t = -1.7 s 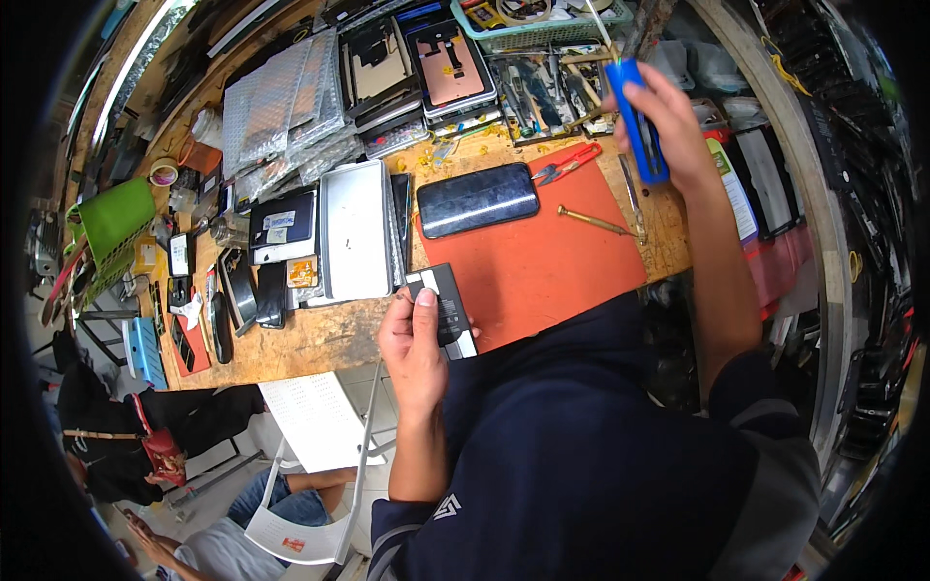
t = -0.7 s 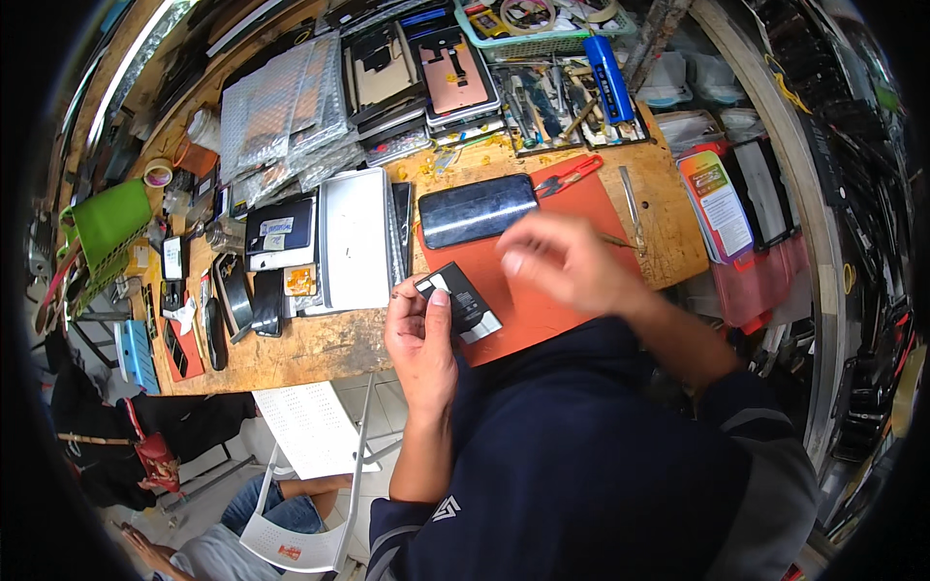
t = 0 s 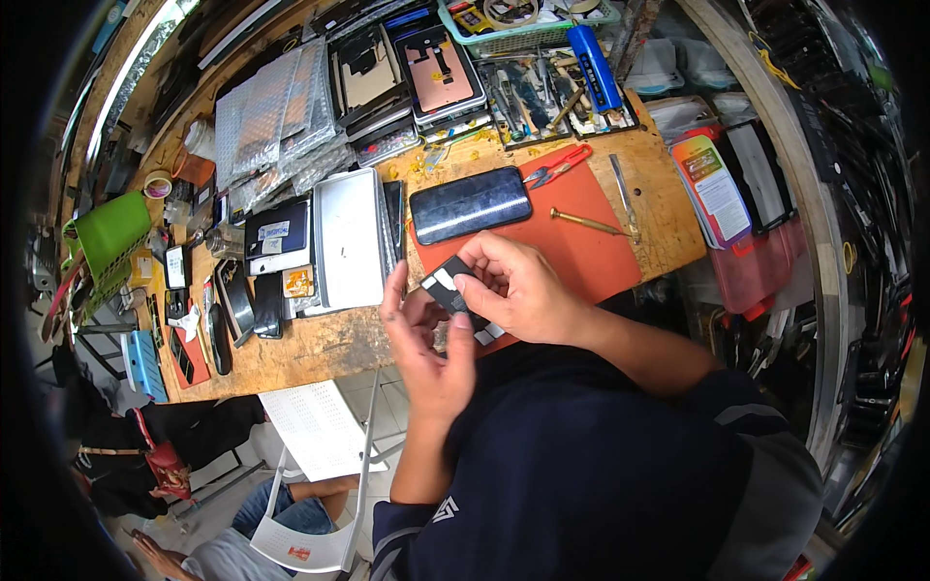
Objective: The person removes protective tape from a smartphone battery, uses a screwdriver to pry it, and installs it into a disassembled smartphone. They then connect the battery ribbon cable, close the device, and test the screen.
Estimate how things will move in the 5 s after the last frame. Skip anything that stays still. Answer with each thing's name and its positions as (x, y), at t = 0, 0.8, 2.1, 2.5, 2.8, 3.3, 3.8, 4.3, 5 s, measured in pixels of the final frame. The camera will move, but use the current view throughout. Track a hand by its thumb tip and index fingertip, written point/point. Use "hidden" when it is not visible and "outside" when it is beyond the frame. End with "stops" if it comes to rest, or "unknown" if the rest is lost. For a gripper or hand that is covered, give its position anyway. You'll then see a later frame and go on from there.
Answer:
blue rotary tool with metal rod: (594, 68) (577, 40) (469, 305) (601, 243) (599, 259) (584, 264) (611, 426) (601, 55) (597, 87)
black phone battery: (456, 295) (449, 285) (391, 231) (458, 287) (495, 301) (497, 299) (497, 299) (497, 299) (509, 301)
left hand: (457, 310)/(401, 263) (405, 286)/(405, 276) (351, 262)/(349, 255) (412, 278)/(413, 262) (459, 289)/(444, 264) (443, 299)/(404, 274) (438, 454)/(445, 459) (434, 395)/(432, 396) (485, 400)/(489, 384)
right hand: (456, 289)/(459, 278) (563, 38)/(591, 29) (489, 309)/(489, 251) (596, 234)/(599, 172) (592, 236)/(582, 197) (572, 260)/(556, 220) (634, 434)/(576, 394) (584, 58)/(599, 29) (543, 330)/(530, 300)

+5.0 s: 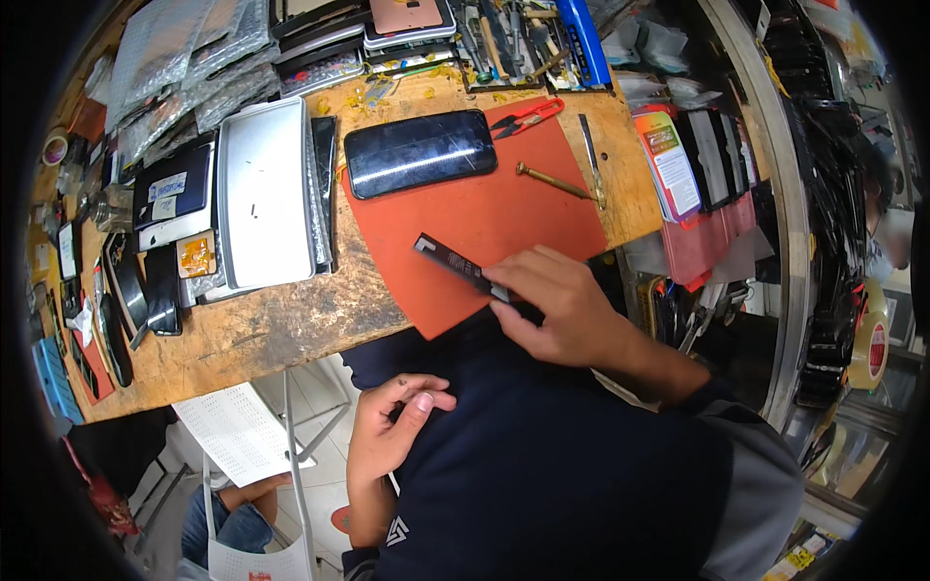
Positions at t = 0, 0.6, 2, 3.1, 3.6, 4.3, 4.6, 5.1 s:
black phone battery: (465, 270) (425, 313) (387, 327) (386, 319) (386, 318) (385, 320) (339, 338) (330, 336)
black smartphone: (420, 153) (420, 153) (420, 153) (420, 153) (420, 153) (420, 153) (420, 153) (427, 211)
left hand: (433, 387)/(435, 368) (433, 321)/(392, 295) (426, 329)/(368, 282) (425, 320)/(357, 267) (423, 315)/(354, 270) (419, 317)/(364, 279) (321, 332)/(324, 321) (292, 354)/(280, 343)
right hand: (501, 303)/(487, 269) (480, 318)/(459, 302) (440, 333)/(437, 327) (433, 325)/(432, 317) (434, 319)/(431, 313) (436, 315)/(432, 311) (551, 140)/(550, 129) (477, 247)/(446, 186)

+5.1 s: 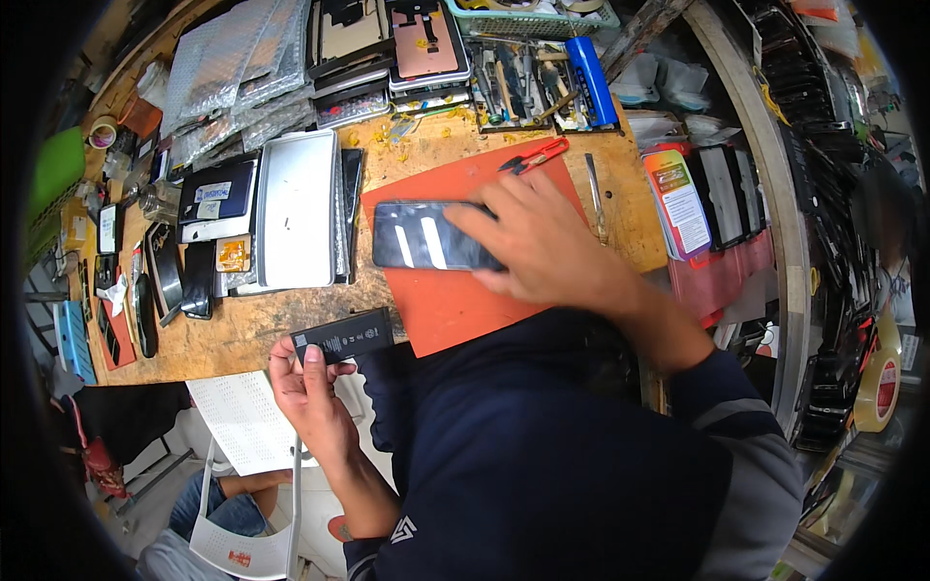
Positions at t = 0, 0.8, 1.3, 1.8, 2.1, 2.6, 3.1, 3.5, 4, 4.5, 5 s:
black phone battery: (344, 337) (439, 308) (423, 285) (413, 283) (416, 283) (416, 282) (416, 280) (419, 280) (423, 284) (428, 286) (444, 285)
black smartphone: (440, 237) (465, 249) (466, 251) stops
left hand: (307, 347)/(299, 337) (399, 279)/(387, 264) (389, 260)/(372, 265) (380, 256)/(361, 265) (380, 259)/(365, 271) (376, 257)/(363, 274) (382, 254)/(372, 263) (387, 260)/(381, 255) (378, 285)/(387, 264) (380, 290)/(392, 269) (415, 314)/(428, 269)
right hand: (485, 274)/(460, 216) (504, 232)/(495, 223) (497, 246)/(485, 222) (497, 244)/(485, 222) (497, 243)/(485, 221) (497, 243)/(487, 226) (495, 242)/(488, 224) (497, 240)/(486, 221) (500, 238)/(485, 222) stops

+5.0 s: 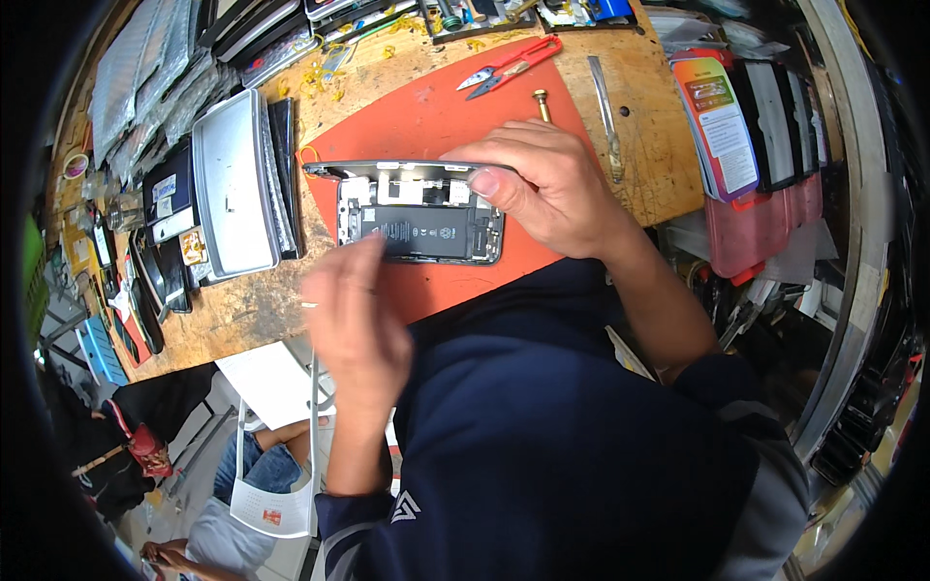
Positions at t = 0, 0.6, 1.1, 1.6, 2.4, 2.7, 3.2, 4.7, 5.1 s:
left hand: (377, 283)/(380, 232) (436, 272)/(449, 237) (449, 253)/(439, 205) (410, 241)/(418, 207) (405, 242)/(422, 207) (405, 226)/(416, 207) (402, 231)/(421, 205) (397, 238)/(421, 206) (394, 238)/(419, 207)

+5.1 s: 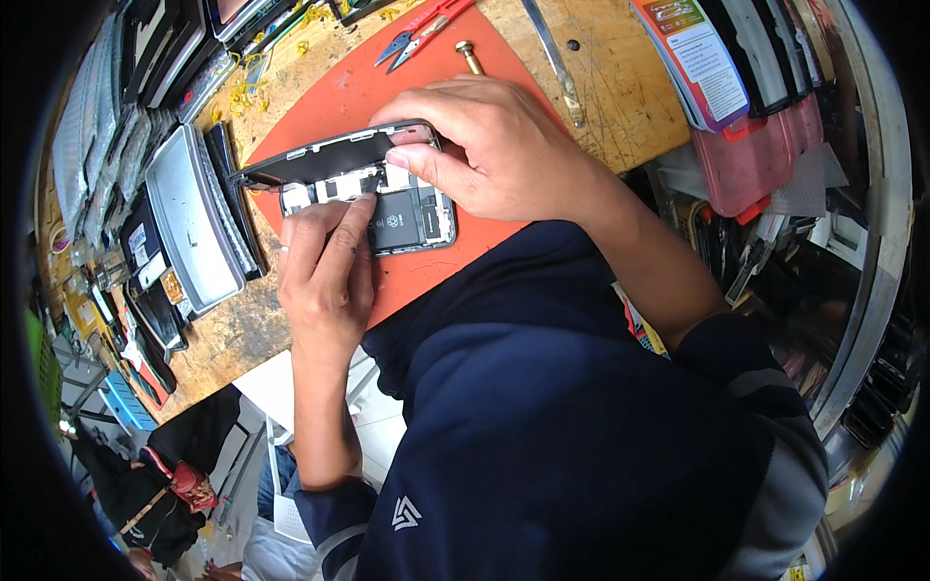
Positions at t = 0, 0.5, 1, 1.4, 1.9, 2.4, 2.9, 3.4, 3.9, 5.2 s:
black smartphone: (368, 199) (368, 198) (365, 206) (368, 205) (369, 198) (360, 199) (368, 197) (370, 197) (376, 213) (374, 255)
left hand: (353, 234)/(367, 197) (351, 232)/(365, 198) (357, 241)/(368, 199) (276, 179)/(264, 136) (280, 175)/(258, 131) (282, 172)/(265, 128) (277, 174)/(262, 128) (281, 173)/(275, 135) (357, 266)/(313, 212) (393, 287)/(329, 217)
right hand: (398, 159)/(387, 131) (399, 159)/(387, 131) (406, 169)/(390, 145) (452, 150)/(430, 114) (425, 245)/(422, 225) (415, 247)/(418, 235) (426, 250)/(422, 238) (422, 252)/(418, 241) unknown

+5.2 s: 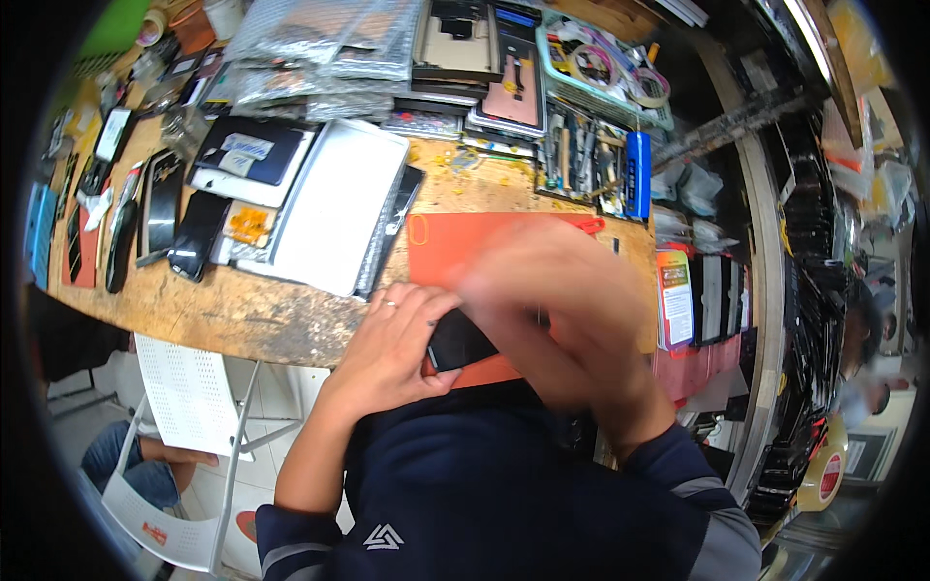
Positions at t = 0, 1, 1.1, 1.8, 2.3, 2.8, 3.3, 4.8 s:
black smartphone: (465, 340) (487, 326) (485, 325) (486, 324) (486, 327) (488, 328) (472, 338) (483, 320)
left hand: (450, 369)/(460, 296) (468, 368)/(474, 292) (466, 367)/(473, 291) (464, 364)/(471, 290) (459, 365)/(467, 294) (457, 370)/(467, 299) (421, 385)/(440, 326) (431, 309)/(435, 288)
right hand: (485, 340)/(493, 318) (339, 202)/(333, 192) (337, 202)/(335, 193) (343, 149)/(349, 140) (342, 177)/(353, 168) (555, 225)/(557, 218) (578, 318)/(574, 308) (531, 328)/(529, 314)

